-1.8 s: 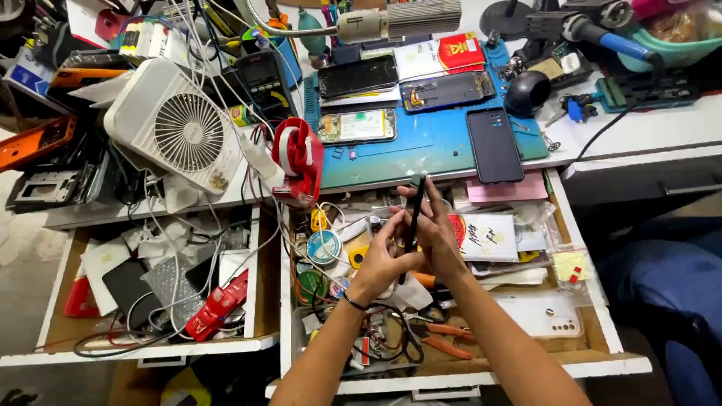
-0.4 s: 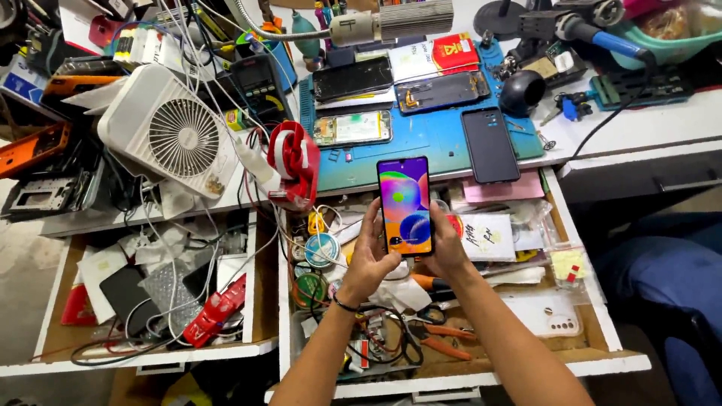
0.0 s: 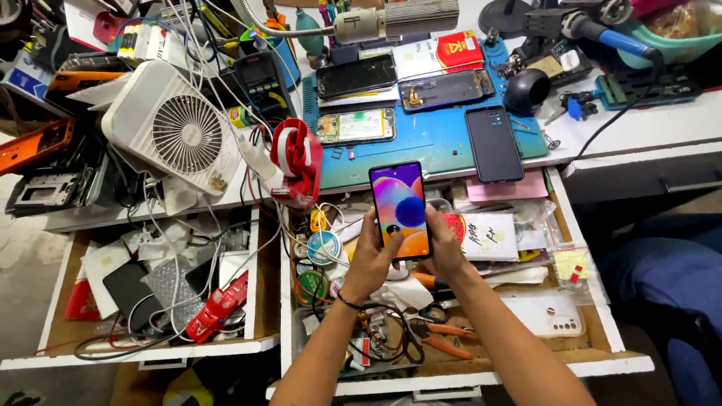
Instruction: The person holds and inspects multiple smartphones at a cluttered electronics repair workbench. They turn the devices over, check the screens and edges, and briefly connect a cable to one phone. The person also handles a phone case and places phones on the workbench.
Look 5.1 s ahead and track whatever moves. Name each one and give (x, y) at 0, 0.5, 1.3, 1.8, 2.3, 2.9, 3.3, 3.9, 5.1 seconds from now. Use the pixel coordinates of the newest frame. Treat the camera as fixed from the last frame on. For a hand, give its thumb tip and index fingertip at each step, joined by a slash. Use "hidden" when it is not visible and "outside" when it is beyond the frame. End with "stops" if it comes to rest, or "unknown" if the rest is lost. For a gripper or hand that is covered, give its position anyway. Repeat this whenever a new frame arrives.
black smartphone with colorful wallpaper: (399, 211) (400, 210) (393, 213) (401, 208) (410, 205) (429, 195) stops
left hand: (399, 235)/(390, 208) (371, 224)/(392, 205) (373, 216)/(388, 209) (384, 223)/(388, 194) (401, 260)/(384, 194) (403, 253)/(401, 199) (395, 236)/(400, 207) stops
right hand: (426, 196)/(394, 210) (424, 201)/(393, 212) (418, 206)/(390, 205) (425, 202)/(394, 202) (435, 197)/(404, 197) (456, 191)/(426, 183) (452, 192)/(428, 185) (452, 192)/(429, 190) (454, 193)/(433, 185)

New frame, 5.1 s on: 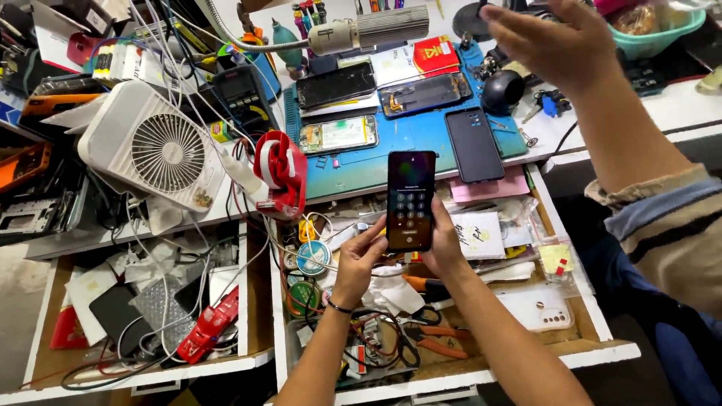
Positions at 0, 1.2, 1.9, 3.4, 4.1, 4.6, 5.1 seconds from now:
black smartphone with colorful wallpaper: (411, 202) (411, 201) (389, 207) (398, 212) (398, 214) (413, 213) (411, 216)
left hand: (385, 242)/(383, 216) (386, 242)/(384, 217) (415, 256)/(366, 203) (420, 260)/(372, 206) (419, 257)/(370, 207) (390, 267)/(388, 208) (401, 266)/(387, 209)
right hand: (435, 195)/(414, 189) (433, 196)/(413, 192) (410, 210)/(387, 198) (419, 200)/(380, 195) (428, 203)/(378, 195) (441, 201)/(388, 195) (440, 193)/(382, 198)

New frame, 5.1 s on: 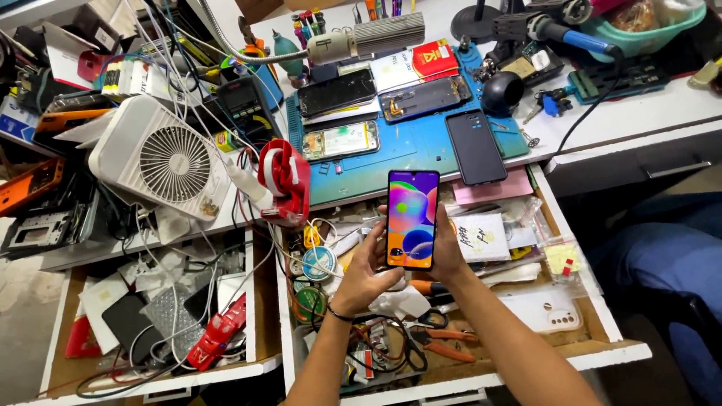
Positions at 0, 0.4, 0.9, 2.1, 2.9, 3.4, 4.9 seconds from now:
black smartphone with colorful wallpaper: (412, 220) (396, 230) (397, 232) (384, 238) (382, 238) (340, 230) (155, 324)
left hand: (403, 270)/(389, 213) (368, 240)/(384, 216) (372, 240)/(395, 232) (379, 238)/(384, 250) (385, 239)/(361, 210) (374, 262)/(327, 205) (421, 249)/(405, 270)
right hand: (440, 196)/(383, 203) (421, 198)/(384, 231) (420, 199)/(382, 218) (407, 217)/(373, 236) (405, 217)/(370, 235) (401, 232)/(384, 200) (450, 196)/(424, 225)

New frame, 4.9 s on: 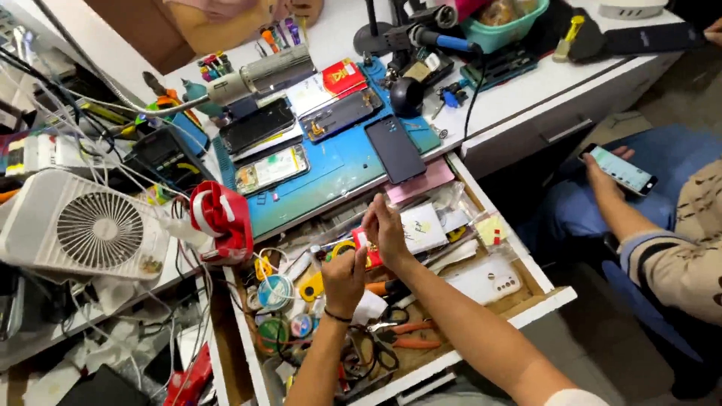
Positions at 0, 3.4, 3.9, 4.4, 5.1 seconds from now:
right hand: (380, 195)/(364, 227) (346, 230)/(334, 224) (345, 229)/(334, 223) (370, 225)/(324, 223) (505, 188)/(470, 212)

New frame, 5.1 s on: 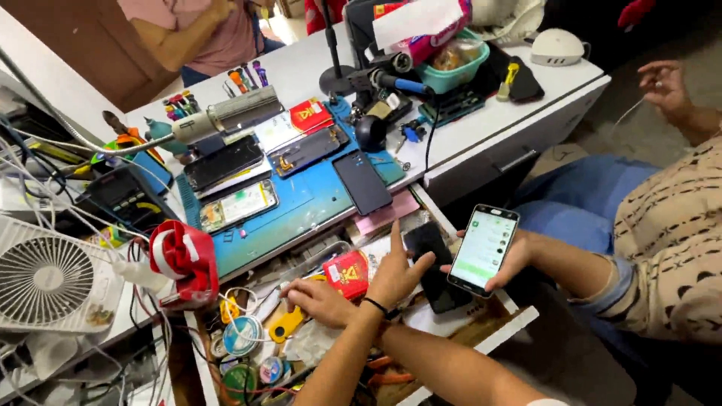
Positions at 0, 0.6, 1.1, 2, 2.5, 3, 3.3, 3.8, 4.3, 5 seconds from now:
gray-blue Realme smartphone: (435, 266) (442, 267) (440, 265) (337, 239) (342, 229) (343, 231) (344, 230) (333, 235) (334, 240) (321, 247)
left hand: (437, 256)/(397, 220) (428, 270)/(420, 219) (427, 247)/(419, 245) (344, 280)/(338, 269) (355, 289)/(359, 282) (360, 291)/(363, 284) (364, 288)/(363, 279) (340, 278)/(323, 254) (356, 289)/(334, 263) (328, 272)/(310, 249)
right hand: (467, 211)/(438, 235) (470, 213)/(441, 239) (483, 208)/(454, 233) (360, 219)/(317, 214) (365, 209)/(320, 201) (365, 210)/(321, 204) (366, 208)/(321, 204) (333, 225)/(346, 196) (336, 222)/(331, 207) (334, 229)/(330, 204)

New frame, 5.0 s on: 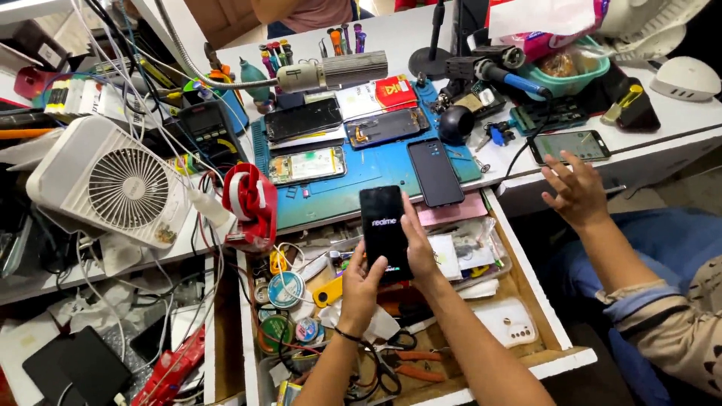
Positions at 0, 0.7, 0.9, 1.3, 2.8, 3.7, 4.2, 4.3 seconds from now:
gray-blue Realme smartphone: (386, 233) (347, 239) (359, 237) (390, 231) (389, 232) (394, 232) stops
white charging cable: hidden hidden hidden hidden (124, 67) (167, 133) (162, 115) (159, 119)
left hand: (386, 261)/(371, 232) (352, 253)/(330, 231) (346, 245)/(337, 223) (287, 230)/(298, 213) (147, 71)/(139, 56) (194, 142)/(193, 133) (194, 123)/(186, 132) (191, 127)/(184, 135)
right hand: (402, 219)/(403, 192) (376, 249)/(367, 218) (365, 247)/(361, 222) (382, 224)/(375, 227) (383, 229)/(375, 224) (385, 225)/(381, 229) (392, 221)/(388, 223) (392, 223)/(386, 224)

